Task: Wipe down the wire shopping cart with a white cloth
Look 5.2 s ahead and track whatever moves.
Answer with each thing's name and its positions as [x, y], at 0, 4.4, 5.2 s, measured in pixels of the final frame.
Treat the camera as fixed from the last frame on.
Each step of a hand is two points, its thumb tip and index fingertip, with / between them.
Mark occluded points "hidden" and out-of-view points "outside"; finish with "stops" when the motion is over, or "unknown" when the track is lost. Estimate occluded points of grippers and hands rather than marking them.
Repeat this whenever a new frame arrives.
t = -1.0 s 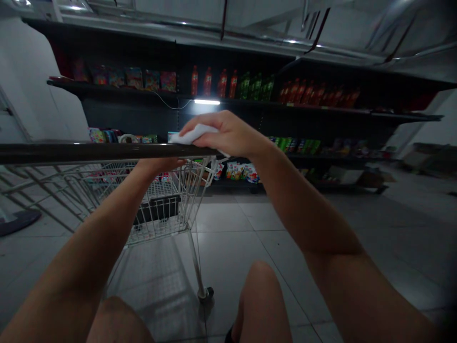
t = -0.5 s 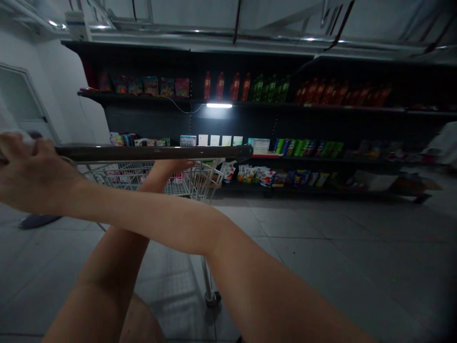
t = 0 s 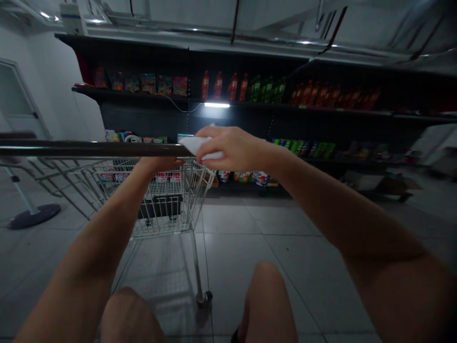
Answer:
wire shopping cart: [154, 195] [212, 198] [208, 195]
white cloth: [200, 146] [220, 191] [204, 166]
left hand: [185, 161]/[183, 153] [203, 175]/[193, 163] [201, 174]/[192, 167]
right hand: [201, 159]/[197, 159] [224, 196]/[222, 188] [196, 168]/[195, 170]

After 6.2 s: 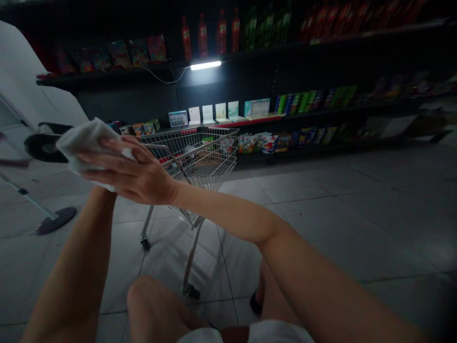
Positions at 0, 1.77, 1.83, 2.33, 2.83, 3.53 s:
wire shopping cart: [184, 176] [180, 178] [180, 178] [183, 181] [182, 189] [185, 188]
white cloth: [89, 148] [167, 198] [163, 197] [162, 204] hidden hidden
left hand: [146, 166]/[144, 158] [163, 162]/[154, 166] [161, 162]/[152, 167] [153, 167]/[146, 175] [150, 170]/[143, 179] [153, 175]/[145, 175]
right hand: [111, 178]/[85, 173] [174, 206]/[168, 202] [172, 208]/[165, 204] [168, 210]/[162, 212] unknown

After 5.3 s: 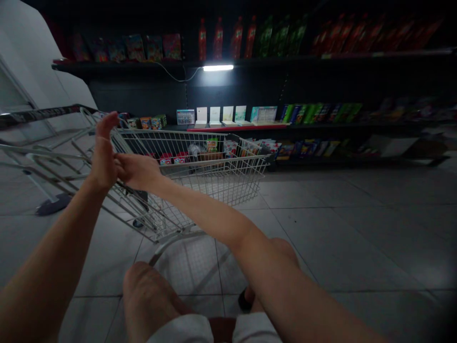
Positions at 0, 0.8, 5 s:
wire shopping cart: hidden [175, 183] [163, 190]
left hand: [107, 140]/[120, 116] [161, 167]/[146, 175] [137, 173]/[130, 157]

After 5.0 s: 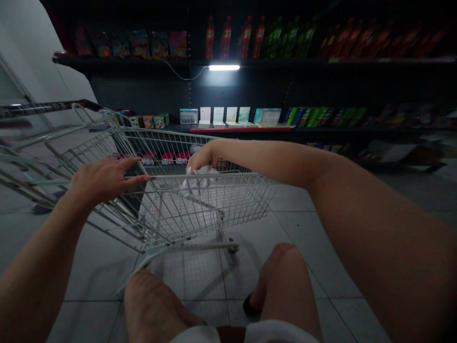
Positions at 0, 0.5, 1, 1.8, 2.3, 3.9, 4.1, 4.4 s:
wire shopping cart: [175, 195] [174, 196] [172, 197] [183, 188] [187, 188] [190, 188] [187, 191] [184, 194]
white cloth: hidden hidden [210, 181] [248, 182] [223, 204] [226, 220] [231, 230] [271, 164]

